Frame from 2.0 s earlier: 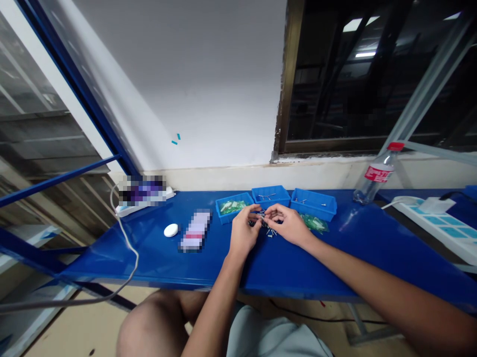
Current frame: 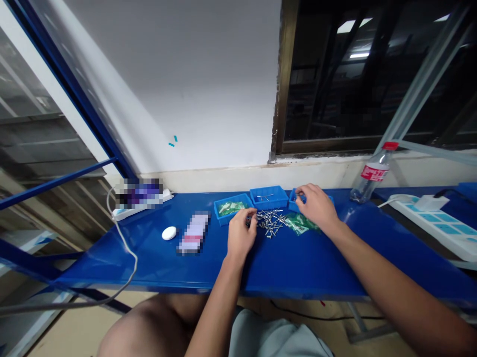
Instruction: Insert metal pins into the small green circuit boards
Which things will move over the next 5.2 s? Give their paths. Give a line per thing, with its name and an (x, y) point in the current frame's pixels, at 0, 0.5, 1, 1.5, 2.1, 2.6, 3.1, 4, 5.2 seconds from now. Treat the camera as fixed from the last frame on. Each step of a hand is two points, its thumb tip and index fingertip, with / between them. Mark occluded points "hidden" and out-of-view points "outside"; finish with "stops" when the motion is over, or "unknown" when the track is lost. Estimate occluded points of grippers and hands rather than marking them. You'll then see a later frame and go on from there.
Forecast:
small green circuit board: (294, 223) (288, 222) (287, 222) (288, 212) (266, 210) (267, 208) (255, 214) (256, 212) (260, 210)
left hand: (255, 216)/(259, 212) (254, 217)/(259, 213) (256, 219)/(261, 214) (268, 220)/(263, 205) (263, 216)/(256, 207) stops
right hand: (299, 197)/(295, 195) (286, 223)/(288, 220) (296, 226)/(289, 222) (294, 210)/(287, 202) (265, 220)/(265, 211) (265, 213)/(269, 209) (264, 212)/(264, 207) (264, 212)/(264, 202) (264, 215)/(265, 212)

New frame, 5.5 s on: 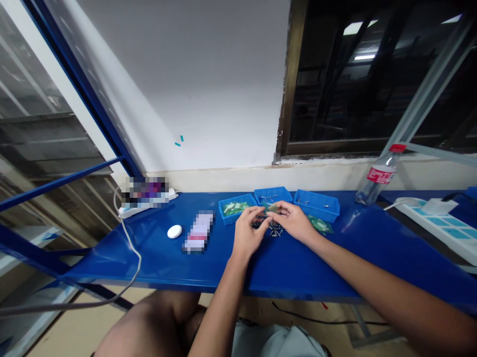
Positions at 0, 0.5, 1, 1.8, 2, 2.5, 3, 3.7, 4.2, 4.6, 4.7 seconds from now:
left hand: (269, 217)/(267, 209) (256, 213)/(263, 206) (255, 210)/(251, 204) (259, 213)/(260, 202) (257, 212)/(258, 203) (256, 213)/(260, 209) (266, 221)/(269, 212) (267, 217)/(270, 215) (263, 219)/(268, 216) (266, 219)/(269, 216) (267, 219)/(270, 217)
right hand: (269, 213)/(271, 211) (273, 206)/(268, 211) (263, 234)/(257, 228) (262, 239)/(259, 241) (262, 243)/(259, 245) (267, 227)/(260, 225) (267, 217)/(266, 216) (271, 219)/(266, 216) stops

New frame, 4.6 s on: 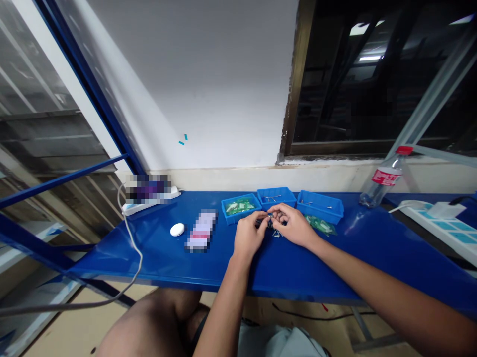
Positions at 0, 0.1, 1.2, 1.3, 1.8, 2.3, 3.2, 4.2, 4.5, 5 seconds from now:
metal pin: (269, 214) (269, 214) (268, 214) (268, 213) (273, 213) (303, 201) hidden hidden hidden hidden
left hand: (268, 219)/(272, 216) (270, 219)/(273, 217) (267, 219)/(265, 206) (268, 218)/(264, 205) (266, 220)/(269, 208) (282, 232)/(280, 221) (272, 227)/(278, 227) (270, 217)/(272, 214) (269, 218)/(271, 210) (270, 216)/(264, 203)
right hand: (273, 221)/(269, 215) (274, 220)/(271, 216) (270, 219)/(272, 214) (271, 218)/(273, 213) (276, 215)/(273, 208) (303, 201)/(300, 202) (274, 217)/(269, 218) (274, 219)/(270, 213) (273, 214)/(272, 214) (270, 220)/(267, 220)

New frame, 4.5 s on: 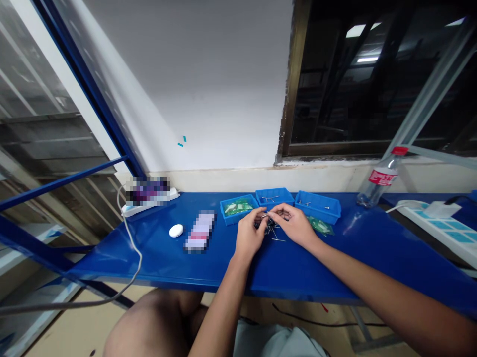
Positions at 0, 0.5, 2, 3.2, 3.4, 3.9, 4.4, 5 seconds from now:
metal pin: (267, 213) (268, 215) (268, 211) (295, 184) (287, 193) (273, 202) (271, 208) (269, 212)
left hand: (268, 219)/(269, 210) (268, 216)/(263, 204) (262, 214)/(262, 208) (312, 254)/(316, 251) (302, 252)/(307, 252) (274, 210)/(277, 208) (270, 210)/(272, 208) (269, 215)/(268, 202)
right hand: (271, 214)/(270, 214) (268, 220)/(265, 220) (273, 209)/(270, 212) (298, 182)/(294, 187) (287, 194)/(285, 198) (278, 201)/(274, 198) (273, 215)/(270, 206) (273, 215)/(271, 212)

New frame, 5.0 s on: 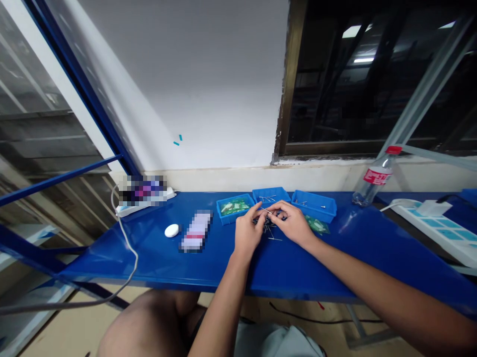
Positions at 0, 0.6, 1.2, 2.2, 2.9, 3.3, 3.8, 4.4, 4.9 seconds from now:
metal pin: (266, 211) (268, 213) (268, 212) (269, 212) (269, 205) (271, 202) hidden hidden hidden
right hand: (270, 214)/(267, 212) (271, 211)/(271, 216) (268, 215)/(267, 217) (269, 215)/(270, 215) (273, 204)/(268, 207) (271, 202)/(270, 211) (267, 223)/(263, 224) (269, 222)/(263, 223) (269, 214)/(269, 208)

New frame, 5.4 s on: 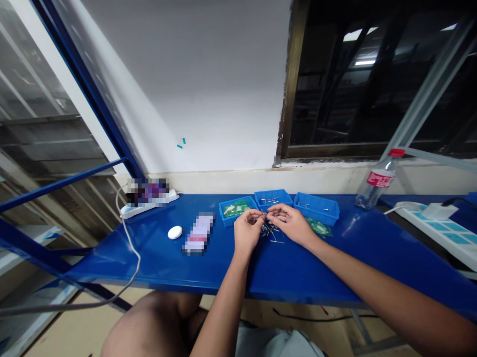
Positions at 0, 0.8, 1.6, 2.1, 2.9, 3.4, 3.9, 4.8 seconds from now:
left hand: (265, 216)/(263, 215) (266, 216)/(267, 212) (273, 225)/(267, 221) (269, 216)/(259, 206) stops

